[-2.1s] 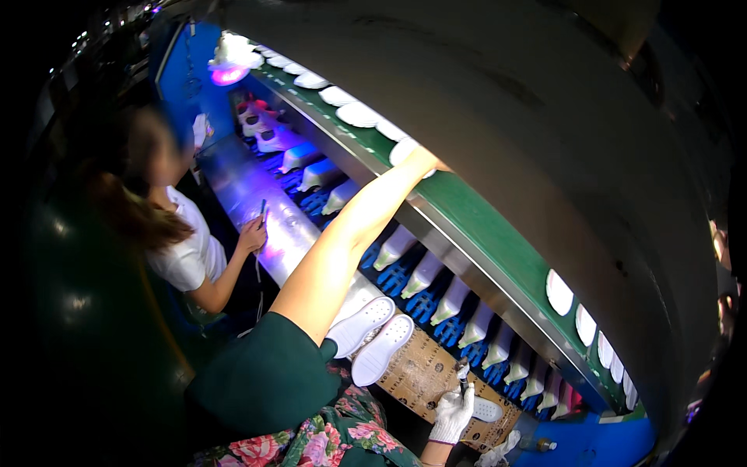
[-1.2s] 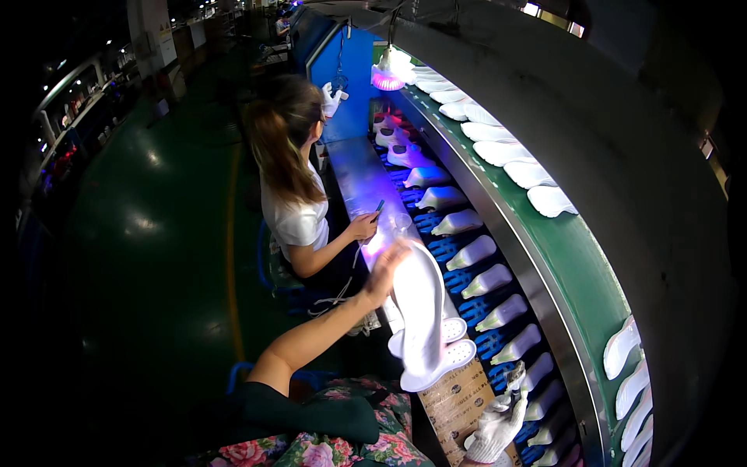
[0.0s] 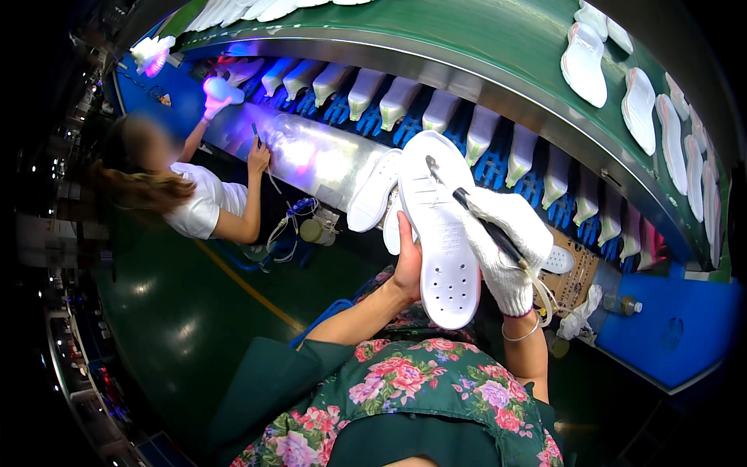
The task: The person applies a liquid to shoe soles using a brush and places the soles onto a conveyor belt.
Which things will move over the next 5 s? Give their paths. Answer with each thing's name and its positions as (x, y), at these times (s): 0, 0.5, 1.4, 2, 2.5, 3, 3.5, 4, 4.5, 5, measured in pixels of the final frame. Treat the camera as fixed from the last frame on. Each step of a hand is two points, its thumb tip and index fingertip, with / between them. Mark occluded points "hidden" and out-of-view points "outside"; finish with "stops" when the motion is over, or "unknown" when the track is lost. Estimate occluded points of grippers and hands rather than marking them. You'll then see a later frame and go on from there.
white shoe sole: (441, 229) (443, 235) (412, 213) (383, 192) (375, 172) (389, 160) (434, 165) (448, 196) (462, 125) (440, 116)
black-handled brush with tube: (467, 201) (463, 213) (425, 226) (421, 230) (397, 251) (398, 259) (408, 237) (401, 250) (467, 219) (501, 159)
left hand: (394, 211)/(462, 207) (394, 218)/(461, 215) (363, 201)/(429, 193) (332, 186)/(422, 183) (321, 171)/(412, 178) (340, 146)/(423, 152) (394, 138)/(450, 160) (448, 168)/(458, 186) (438, 82)/(484, 97) (376, 104)/(443, 93)
right hand: (472, 223)/(480, 204) (466, 234)/(472, 219) (435, 255)/(432, 239) (427, 259)/(426, 242) (414, 274)/(402, 259) (413, 274)/(407, 260) (419, 265)/(411, 251) (418, 267)/(408, 255) (481, 221)/(478, 207) (521, 168)/(513, 152)

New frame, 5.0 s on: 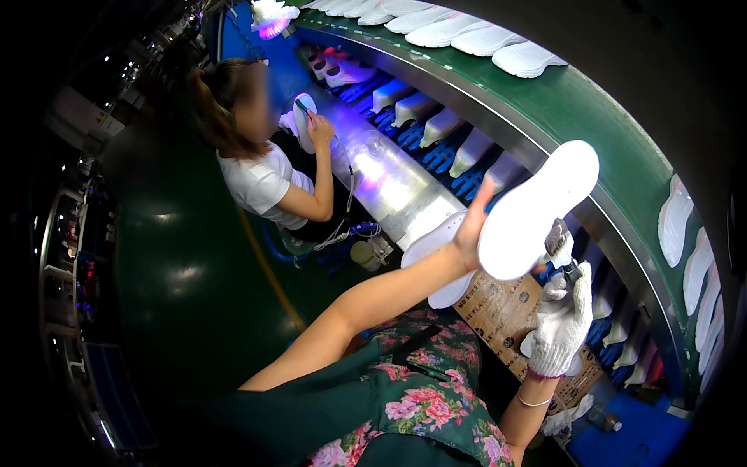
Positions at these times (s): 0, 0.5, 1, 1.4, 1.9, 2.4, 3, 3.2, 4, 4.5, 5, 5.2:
white shoe sole: (537, 210) (508, 283) (502, 293) (499, 276) (499, 246) (494, 229) (512, 235) (527, 247) (534, 256) (511, 289) (511, 256) (546, 243)
black-handled brush with tube: (570, 269) (547, 288) (524, 293) (518, 296) (517, 290) (475, 308) (471, 320) (489, 308) (475, 319) (576, 284) (521, 340) (544, 360)
left hand: (487, 175)/(547, 190) (471, 270)/(519, 286) (479, 292)/(516, 298) (475, 273)/(514, 282) (460, 241)/(521, 255) (457, 226)/(525, 255) (461, 216)/(530, 250) (471, 217)/(535, 258) (487, 219)/(538, 252) (480, 267)/(519, 282) (475, 241)/(522, 252) (504, 229)/(572, 247)
right hand: (583, 283)/(581, 265) (542, 308)/(558, 296) (522, 317)/(536, 307) (518, 317)/(531, 304) (507, 317)/(519, 302) (479, 325)/(484, 314) (472, 338)/(477, 328) (480, 332)/(488, 322) (476, 337)/(482, 324) (563, 302)/(572, 294) (526, 351)/(531, 339) (547, 370)/(556, 358)

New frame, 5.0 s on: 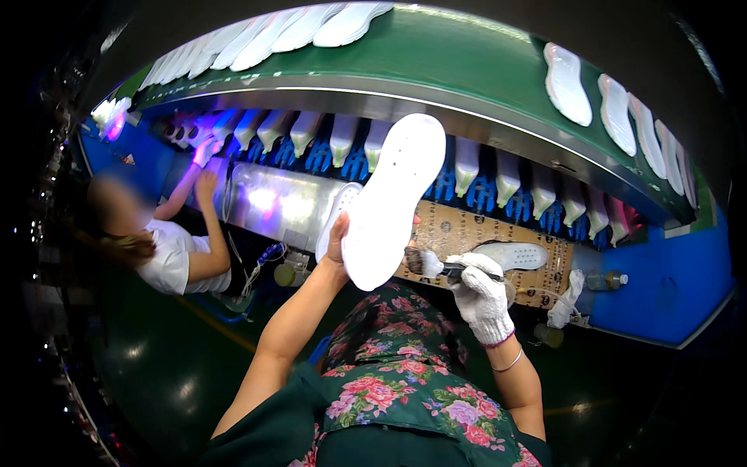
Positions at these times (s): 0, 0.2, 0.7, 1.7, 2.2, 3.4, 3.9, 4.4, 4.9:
white shoe sole: (392, 202) (411, 171) (476, 102) (554, 24) stops
white shoe sole: (350, 23) (350, 23) (350, 23) (332, 287) (368, 280) (361, 246) (361, 249) (365, 254) (366, 253)
black-handled brush with tube: (453, 270) (495, 273) (493, 273) (435, 228) (412, 241) (412, 220) (415, 218) (410, 225) (400, 222)
left hand: (339, 210)/(402, 192) (343, 185)/(437, 159) (482, 76)/(498, 85) (346, 203)/(356, 201) (359, 256)/(408, 255) (346, 229)/(393, 217) (350, 233)/(398, 220) (356, 235)/(401, 219) (355, 237)/(406, 221)
right hand: (466, 277)/(463, 263) (505, 280)/(507, 264) (503, 278)/(502, 267) (455, 231)/(448, 213) (429, 239)/(421, 225) (425, 223)/(417, 210) (428, 220)/(419, 207) (425, 222)/(416, 209) (414, 227)/(409, 213)

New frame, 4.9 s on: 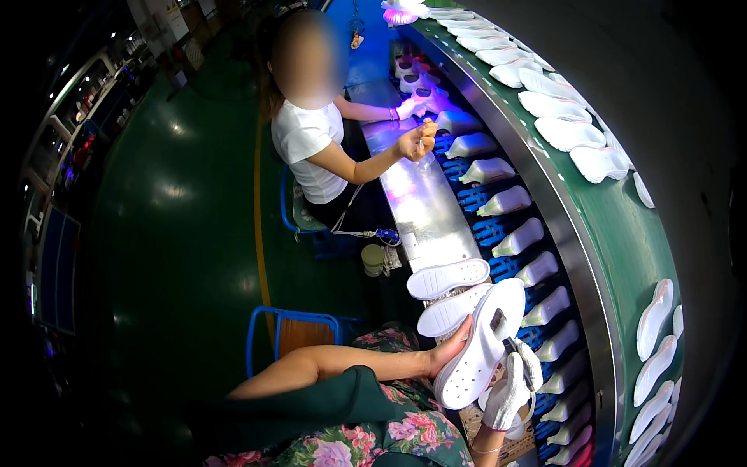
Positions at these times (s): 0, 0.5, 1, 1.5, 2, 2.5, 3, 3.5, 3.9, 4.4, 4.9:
white shoe sole: (481, 343) (480, 338) (481, 338) (479, 354) (479, 344) (490, 328) (483, 312) (485, 288) (489, 273) (510, 281) (524, 316)
black-handled brush with tube: (510, 344) (509, 337) (517, 337) (504, 346) (523, 345) (514, 343) (482, 348) (492, 345) (488, 342) (465, 347) (458, 358)
left hand: (468, 314)/(501, 340) (466, 311)/(499, 334) (464, 304)/(499, 331) (472, 323)/(499, 349) (464, 312)/(494, 348) (475, 293)/(506, 314) (464, 277)/(502, 310) (456, 252)/(506, 309) (461, 238)/(505, 302) (493, 235)/(531, 298) (528, 276)/(535, 313)
right hand: (514, 357)/(520, 346) (510, 352)/(518, 340) (513, 350)/(525, 342) (504, 363)/(514, 357) (513, 358)/(524, 353) (502, 359)/(513, 353) (478, 366)/(490, 359) (476, 365)/(489, 356) (475, 360)/(486, 351) (456, 366)/(463, 357) (454, 379)/(463, 367)

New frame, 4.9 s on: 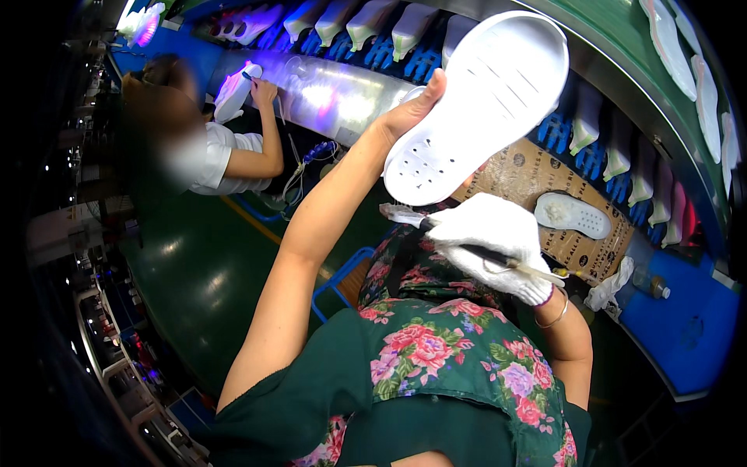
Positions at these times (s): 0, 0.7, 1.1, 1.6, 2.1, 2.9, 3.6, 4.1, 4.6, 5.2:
white shoe sole: (479, 111) (488, 18) (465, 52) (509, 160) (502, 167) (485, 110) (476, 99) (486, 97) (528, 108) (550, 119)
black-handled brush with tube: (428, 223) (530, 158) (564, 116) (551, 129) (536, 142) (484, 154) (459, 193) (475, 189) (459, 202) (478, 193)
left hand: (430, 69)/(495, 97) outside (391, 25)/(489, 23) (451, 146)/(519, 154) (456, 160)/(510, 164) (422, 110)/(503, 101) (409, 99)/(499, 96) (406, 83)/(511, 104) (439, 65)/(537, 108) (467, 72)/(548, 109)
right hand: (449, 246)/(437, 231) (550, 171)/(544, 146) (587, 129)/(579, 109) (550, 158)/(565, 136) (526, 176)/(538, 160) (491, 188)/(490, 171) (470, 220)/(469, 206) (477, 217)/(480, 200) (466, 233)/(463, 216) (476, 227)/(481, 209)

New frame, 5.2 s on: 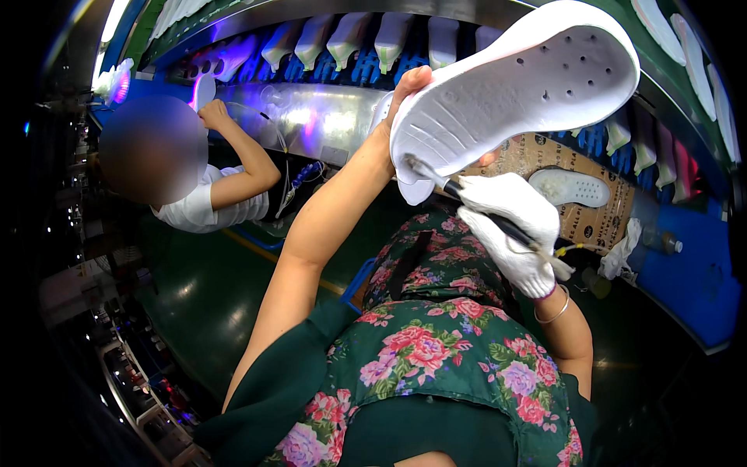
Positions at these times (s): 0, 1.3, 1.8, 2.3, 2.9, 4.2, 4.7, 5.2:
white shoe sole: (514, 96) outside stops
white shoe sole: hidden outside outside (345, 135) (416, 194) (403, 162) (379, 127) (353, 118)
black-handled brush with tube: (454, 189) (571, 205) (537, 189) (564, 168) (433, 161) (421, 142) (392, 184) (396, 186)
left hand: (416, 68)/(513, 86) outside/(610, 17) outside (264, 96)/(274, 79) (376, 179)/(448, 179) (351, 151)/(432, 133) (328, 133)/(430, 133) (303, 131)/(406, 115)
right hand: (460, 224)/(459, 205) (580, 218)/(586, 205) (553, 197)/(552, 185) (580, 174)/(569, 155) (450, 175)/(447, 152) (437, 173)/(427, 158) (413, 211)/(401, 197) (415, 208)/(403, 192)

